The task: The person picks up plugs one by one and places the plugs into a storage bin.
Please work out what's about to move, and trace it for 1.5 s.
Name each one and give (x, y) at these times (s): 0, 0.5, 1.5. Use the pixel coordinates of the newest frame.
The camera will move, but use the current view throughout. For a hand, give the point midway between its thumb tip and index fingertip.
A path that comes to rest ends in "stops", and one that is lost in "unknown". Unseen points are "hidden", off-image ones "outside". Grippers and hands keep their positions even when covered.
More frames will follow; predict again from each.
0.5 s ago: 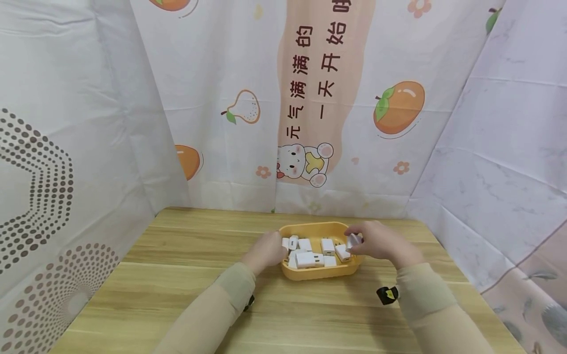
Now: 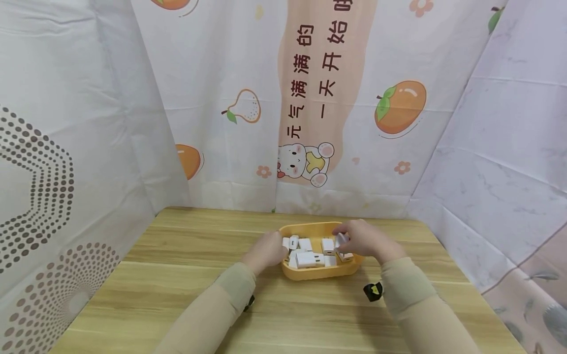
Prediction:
white plug adapter: (341, 241) (336, 245) (333, 250)

